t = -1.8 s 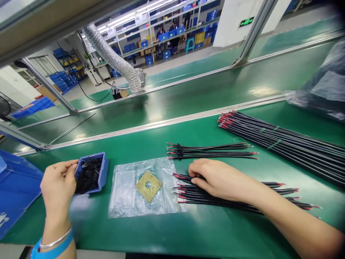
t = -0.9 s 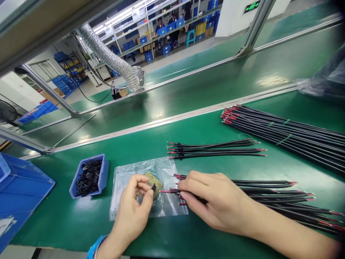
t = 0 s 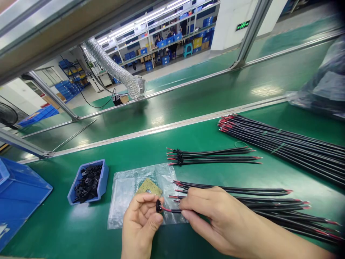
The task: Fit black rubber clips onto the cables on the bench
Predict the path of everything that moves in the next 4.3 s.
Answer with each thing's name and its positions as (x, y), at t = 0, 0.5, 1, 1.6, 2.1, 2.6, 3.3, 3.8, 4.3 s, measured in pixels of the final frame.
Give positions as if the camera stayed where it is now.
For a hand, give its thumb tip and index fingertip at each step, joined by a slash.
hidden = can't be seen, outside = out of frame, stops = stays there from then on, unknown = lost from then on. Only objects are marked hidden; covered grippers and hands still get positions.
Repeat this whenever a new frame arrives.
black cable with red wire tips: (232, 214) (227, 217) (215, 224) (206, 214) (207, 214) (225, 151) hidden hidden hidden
black rubber clip: (158, 206) (166, 215) (170, 225) (172, 216) (175, 217) (187, 153) hidden hidden hidden
black cable with red wire tips: hidden hidden hidden hidden hidden hidden hidden (240, 192) (230, 185)
black rubber clip: hidden hidden hidden hidden hidden hidden hidden (87, 171) (153, 192)
left hand: (160, 212)/(152, 198) (174, 230)/(162, 205) (178, 234)/(173, 220) (180, 221)/(175, 209) (184, 228)/(176, 206) unknown
right hand: (188, 210)/(182, 219) (187, 216)/(177, 218) (188, 227)/(184, 237) (184, 214)/(183, 225) (183, 217)/(184, 229) (196, 153)/(191, 152) (196, 174)/(196, 177) (201, 186)/(205, 191) (192, 178)/(192, 183)

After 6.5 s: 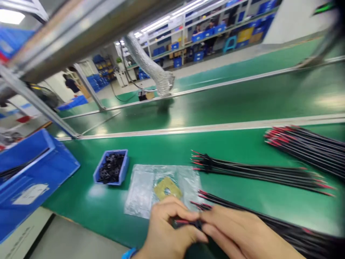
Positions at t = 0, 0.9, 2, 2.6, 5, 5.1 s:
black cable with red wire tips: (243, 232) (274, 167) (264, 182) stops
black rubber clip: (198, 224) (222, 162) hidden hidden hidden hidden
black cable with red wire tips: hidden hidden hidden (276, 222) (210, 227) (252, 235)
black rubber clip: hidden hidden (110, 158) hidden hidden (199, 220)
black rubber clip: hidden hidden hidden (141, 178) (137, 188) (137, 188)
left hand: (219, 244)/(202, 226) (121, 168)/(118, 161) (112, 157)/(109, 153) (137, 178)/(141, 177) (219, 234)/(208, 217) (216, 234)/(207, 219)
right hand: (213, 228)/(200, 229) (233, 167)/(224, 166) (233, 203)/(232, 206) (231, 198)/(236, 207) unknown

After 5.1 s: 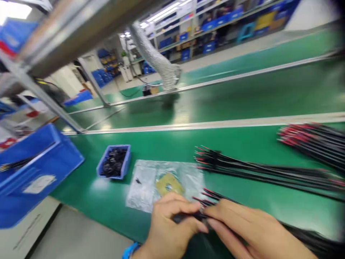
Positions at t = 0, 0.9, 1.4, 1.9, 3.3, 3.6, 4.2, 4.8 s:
black cable with red wire tips: (256, 234) (269, 225) (272, 164) hidden hidden hidden hidden hidden
black rubber clip: (201, 216) (205, 209) (219, 153) hidden hidden hidden hidden hidden
black rubber clip: (139, 181) (139, 181) (139, 177) (153, 180) (181, 187) (176, 184) (190, 203) (203, 221)
black cable with red wire tips: hidden hidden hidden (304, 232) (289, 226) (283, 231) (268, 233) (256, 239)
left hand: (217, 230)/(208, 215) (207, 224)/(195, 193) (132, 178)/(139, 173) (151, 183)/(152, 184) (178, 190)/(176, 197) (173, 184)/(173, 192) (194, 213)/(180, 194) (209, 232)/(206, 219)
right hand: (218, 225)/(210, 225) (220, 206)/(212, 212) (224, 155)/(220, 154) (235, 219)/(239, 215) (228, 199)/(234, 209) (224, 201)/(216, 203) (224, 211)/(212, 213) (225, 229)/(217, 239)

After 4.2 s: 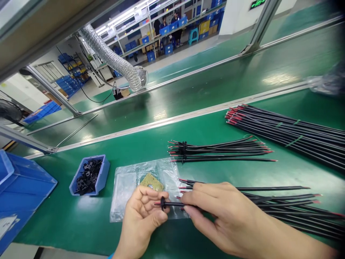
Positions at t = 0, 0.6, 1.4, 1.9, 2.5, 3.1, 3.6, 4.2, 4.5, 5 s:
black rubber clip: (163, 204) (174, 220) (181, 219) (181, 204) (183, 135) (183, 138) stops
black cable with red wire tips: (224, 208) (217, 218) (219, 217) (226, 204) (219, 140) (214, 142) stops
black rubber clip: hidden hidden hidden hidden hidden (79, 171) (116, 215) (139, 203) (143, 207) (148, 216)
black cable with red wire tips: hidden hidden hidden hidden hidden (191, 182) (199, 188) (199, 205) (212, 204) (213, 205)
left hand: (167, 213)/(155, 197) (182, 227)/(177, 216) (189, 222)/(187, 215) (141, 194)/(135, 172) (92, 169)/(91, 171) (80, 174)/(74, 173) (109, 219)/(116, 215) (136, 206)/(138, 213) (140, 209)/(141, 217) (150, 225)/(147, 211)
right hand: (190, 202)/(182, 206) (192, 219)/(190, 230) (191, 217)/(193, 239) (187, 201)/(189, 215) (199, 157)/(195, 158) (176, 183)/(170, 187) (174, 187)/(172, 192) (177, 204)/(165, 204) (178, 206)/(168, 205) (182, 214)/(168, 214)

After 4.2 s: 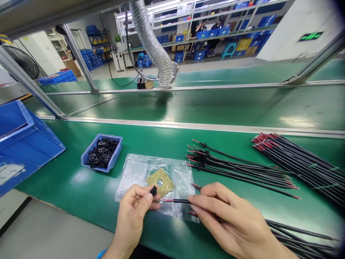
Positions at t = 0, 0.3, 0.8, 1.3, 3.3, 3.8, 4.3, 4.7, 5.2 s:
black rubber clip: (154, 191) (160, 196) (165, 205) (176, 219) hidden hidden hidden hidden hidden
black cable with red wire tips: (232, 212) (247, 215) (254, 217) (239, 230) hidden hidden hidden hidden hidden
black rubber clip: hidden hidden hidden hidden (105, 146) (139, 196) (138, 197) (138, 194) (148, 199)
black cable with red wire tips: hidden hidden hidden hidden (260, 211) (238, 198) (218, 196) (213, 198) (218, 202)
left hand: (153, 192)/(150, 200) (159, 197)/(154, 204) (170, 214)/(163, 200) (184, 227)/(177, 216) (103, 149)/(102, 143) (133, 196)/(136, 192) (134, 197)/(138, 194) (135, 196)/(137, 192) (146, 201)/(148, 191)
right hand: (201, 203)/(189, 200) (202, 206)/(190, 202) (209, 214)/(193, 210) (200, 224)/(191, 227) (221, 192)/(222, 194) (207, 185)/(206, 192) (188, 191)/(178, 189) (185, 188)/(183, 195) (192, 192)/(184, 195)

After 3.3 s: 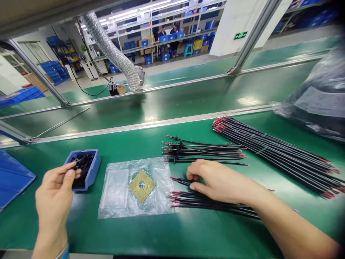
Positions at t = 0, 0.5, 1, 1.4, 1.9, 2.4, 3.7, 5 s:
black rubber clip: (77, 165) (124, 207) (124, 208) (124, 205) (132, 207) (139, 209) (161, 224) (171, 169)
black cable with red wire tips: (221, 187) (207, 181) (197, 183) (193, 186) (194, 189) (193, 199) (193, 214) (204, 170)
left hand: (74, 170)/(74, 163) (114, 210)/(119, 204) (114, 211)/(121, 206) (115, 209)/(119, 203) (125, 211)/(129, 199) (134, 216)/(138, 199) (167, 235)/(161, 217) (80, 171)/(81, 166)
right hand: (193, 180)/(193, 181) (177, 178)/(178, 184) (167, 187)/(159, 187) (163, 185)/(164, 192) (166, 188)/(161, 192) (172, 206)/(163, 207) (167, 223)/(163, 234) (181, 170)/(174, 170)

